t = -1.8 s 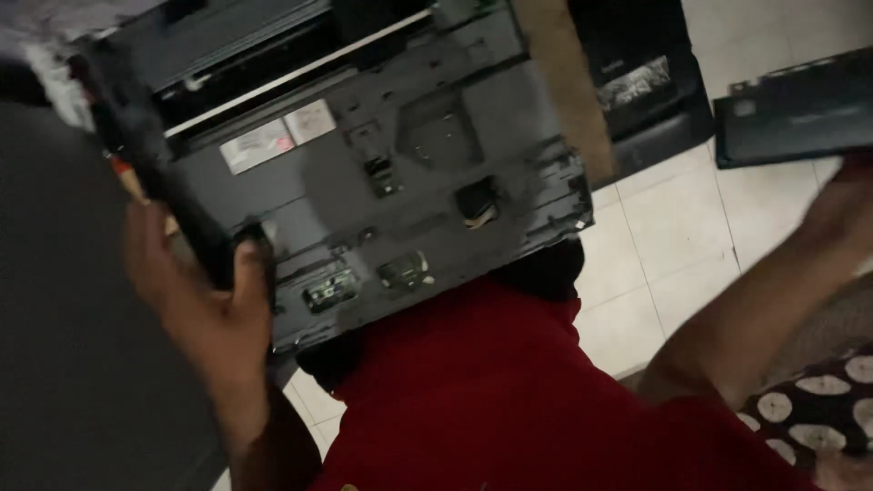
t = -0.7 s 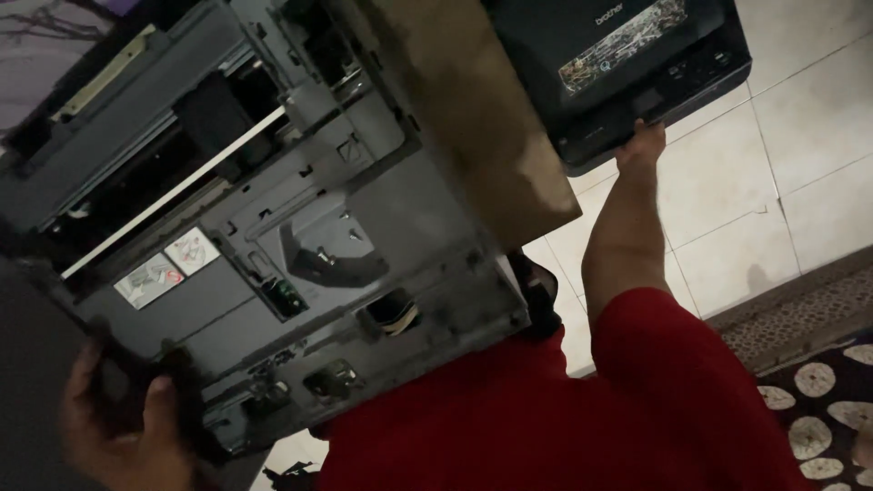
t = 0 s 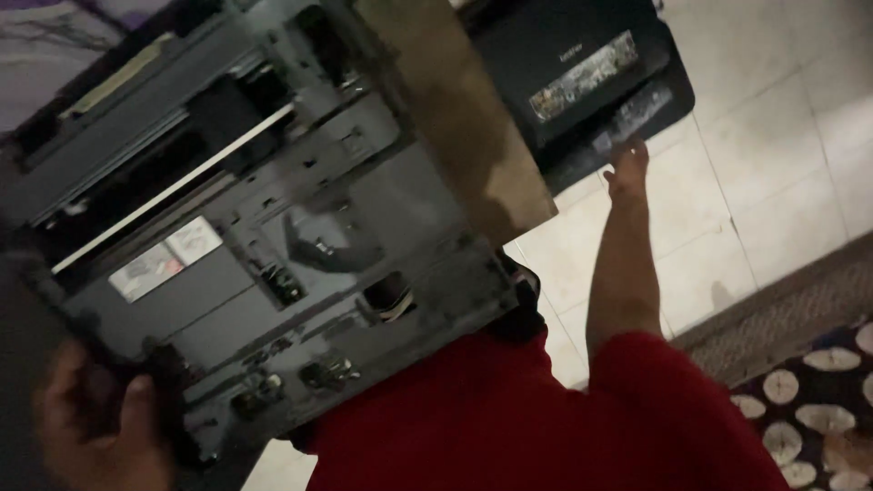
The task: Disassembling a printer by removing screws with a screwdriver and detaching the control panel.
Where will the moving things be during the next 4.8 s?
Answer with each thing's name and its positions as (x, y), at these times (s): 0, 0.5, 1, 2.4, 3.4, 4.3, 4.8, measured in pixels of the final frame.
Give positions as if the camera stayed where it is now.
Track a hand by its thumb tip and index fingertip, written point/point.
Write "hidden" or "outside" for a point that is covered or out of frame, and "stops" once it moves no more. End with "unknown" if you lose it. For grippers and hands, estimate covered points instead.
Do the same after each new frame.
gray printer body: (245, 235) (246, 253) (236, 268) (303, 211) (322, 225) (283, 180) (142, 241)
black printer control panel: (614, 136) (587, 118) stops
left hand: (137, 379)/(76, 354) (135, 398)/(40, 386) (61, 453)/(23, 400) (93, 363)/(96, 316) (48, 249)/(39, 175) (55, 256)/(62, 230) (183, 409)/(181, 488)
right hand: (603, 162)/(623, 141) (618, 138)/(638, 115) (531, 284)/(539, 200) (470, 209)/(483, 105) (560, 379)/(579, 283) (552, 173)/(540, 99) (294, 70)/(245, 1)

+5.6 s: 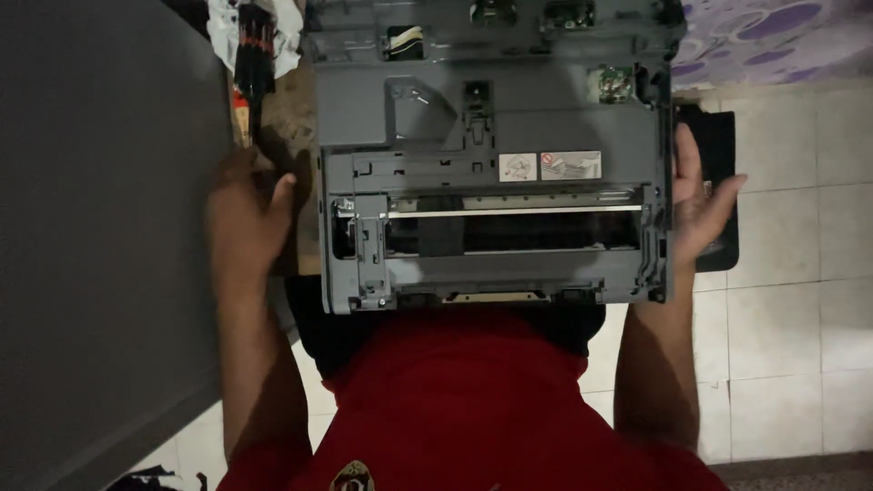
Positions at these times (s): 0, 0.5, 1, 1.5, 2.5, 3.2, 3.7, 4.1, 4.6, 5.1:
gray printer body: (494, 147) (490, 148) (489, 151) (489, 149) (488, 151) (489, 188) (489, 188) (489, 168) (482, 155) (482, 159)
black and red screwdriver: (254, 55) (254, 55) (254, 55) (257, 48) (240, 112) (584, 333) (603, 339) (672, 279) (682, 260) (678, 256)
left hand: (292, 178)/(259, 153) (316, 183)/(262, 139) (275, 146)/(235, 112) (278, 75)/(220, 45) (264, 153)/(210, 112) (552, 400)/(559, 323) (548, 388)/(584, 314) (347, 224)/(275, 173) (375, 208)/(309, 159) (367, 199)/(304, 154)
right hand: (736, 178)/(681, 124) (723, 180)/(679, 134) (713, 177)/(675, 138) (701, 175)/(670, 133) (688, 169)/(661, 133) (586, 367)/(563, 296) (579, 367)/(604, 319) (639, 284)/(684, 279) (645, 265)/(693, 255) (644, 260)/(687, 253)

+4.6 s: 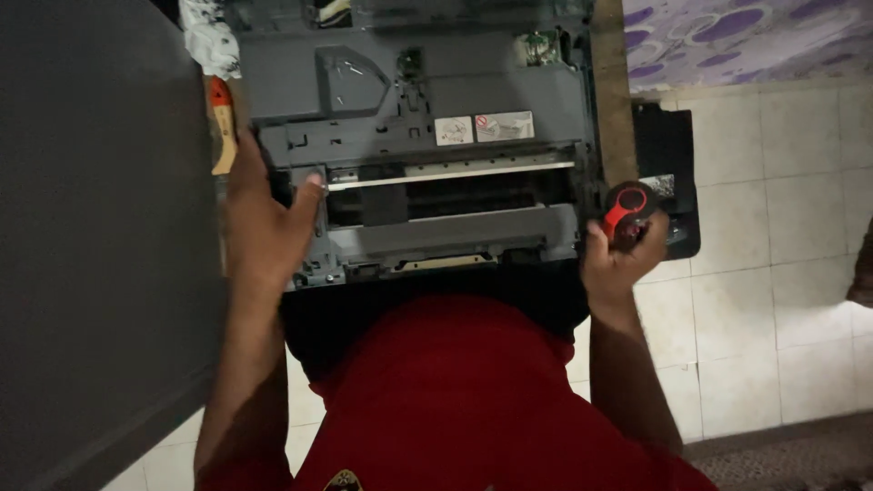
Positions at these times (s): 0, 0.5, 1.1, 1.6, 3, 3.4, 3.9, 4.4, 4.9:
black and red screwdriver: (626, 215) (621, 210) (745, 242) (728, 204) (701, 229) (697, 238) (714, 229) (705, 255) (708, 233)
left hand: (319, 178)/(245, 129) (310, 168)/(238, 124) (317, 169)/(237, 113) (317, 167)/(246, 113) (316, 169)/(250, 119) (316, 167)/(248, 116) (380, 186)/(344, 145) (615, 261)/(608, 250) (621, 250)/(606, 244)
right hand: (593, 223)/(636, 210) (590, 216)/(629, 207) (686, 248)/(687, 220) (716, 235)/(672, 180) (720, 252)/(781, 209) (755, 256)/(747, 227) (754, 262)/(754, 209) (777, 301)/(734, 246) (667, 233)/(796, 187)

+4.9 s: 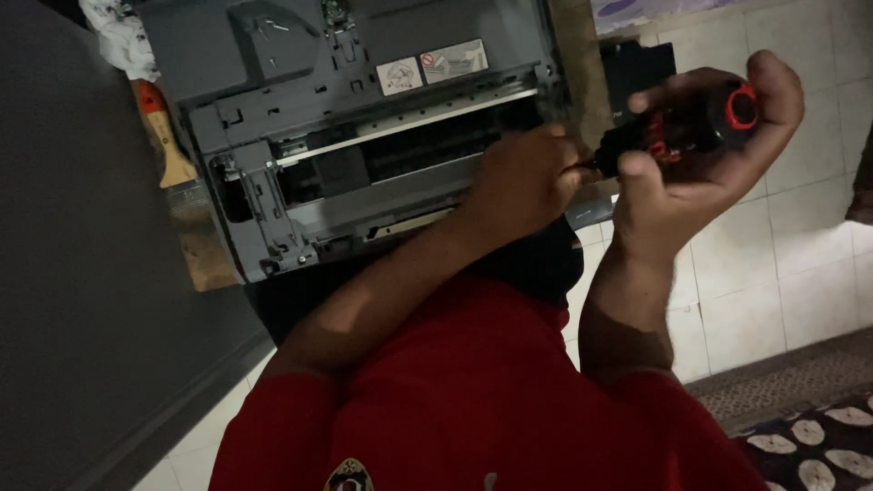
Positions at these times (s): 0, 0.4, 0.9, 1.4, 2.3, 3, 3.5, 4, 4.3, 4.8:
black and red screwdriver: (671, 132) (663, 139) (672, 141) (664, 123) (625, 133) (659, 135) (697, 158) (709, 157) (753, 163) (826, 174)
left hand: (594, 176)/(579, 173) (593, 185)/(572, 175) (596, 184)/(583, 171) (589, 174)/(572, 172) (593, 184)/(567, 151) (564, 170)/(570, 152) (532, 145)/(556, 134) (536, 143)/(561, 133) (563, 169)/(587, 138) (592, 175)/(590, 168)
right hand: (628, 142)/(760, 59) (648, 140)/(672, 91) (601, 178)/(751, 40) (651, 160)/(748, 38) (571, 183)/(738, 68) (627, 172)/(653, 109) (705, 196)/(635, 132) (727, 192)/(645, 134) (776, 204)/(690, 138) (843, 224)/(767, 145)

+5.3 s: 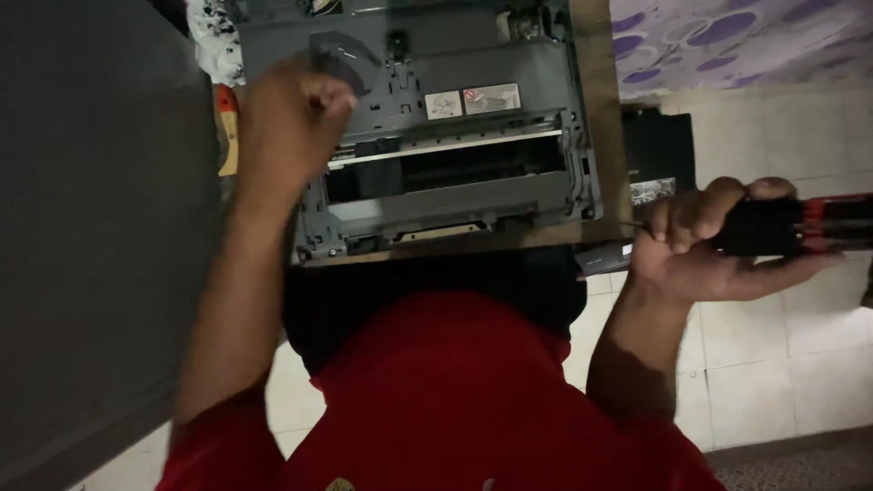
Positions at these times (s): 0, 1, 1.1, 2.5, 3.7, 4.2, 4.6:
black and red screwdriver: (805, 226) (381, 160) (353, 175) (282, 230) (263, 265) (283, 218) (299, 215)
left hand: (351, 96)/(346, 103) (346, 254)/(335, 222) (337, 254)/(327, 249) (315, 263)/(318, 228) (327, 242)/(317, 254) stops
right hand: (827, 273)/(768, 194) (387, 211)/(355, 170) (354, 219)/(354, 188) (247, 270)/(248, 210) (276, 242)/(234, 253) (283, 261)/(252, 192) (272, 262)/(259, 199)

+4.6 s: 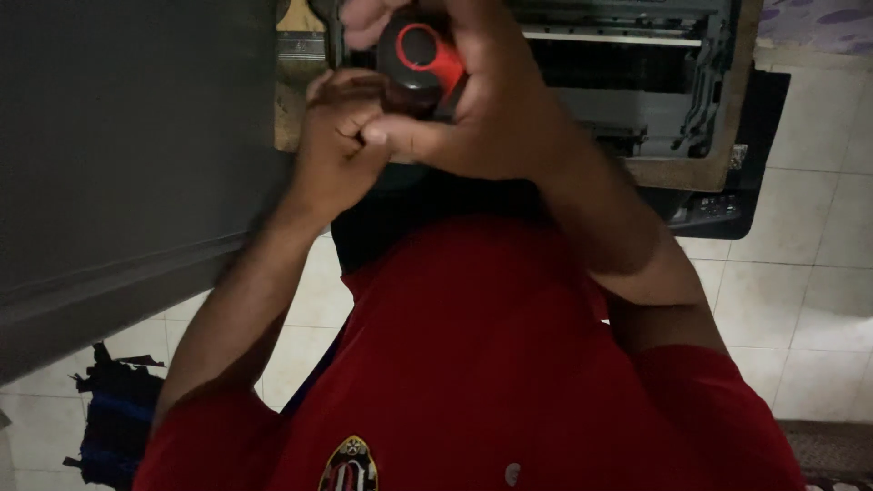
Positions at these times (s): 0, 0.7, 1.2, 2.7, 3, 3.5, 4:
black and red screwdriver: (415, 68) (456, 57) (431, 49) (411, 74) (411, 79) (433, 76) (432, 84)
left hand: (398, 124)/(391, 134) (420, 124)/(402, 115) (405, 125)/(399, 109) (392, 123)/(384, 134) (393, 108)/(392, 72) (406, 122)/(388, 134) (398, 127)/(401, 130)
right hand: (368, 125)/(375, 33) (380, 87)/(410, 16) (368, 94)/outside (356, 113)/(364, 26) (351, 117)/(368, 33) (374, 106)/(376, 50) (366, 123)/(379, 15)

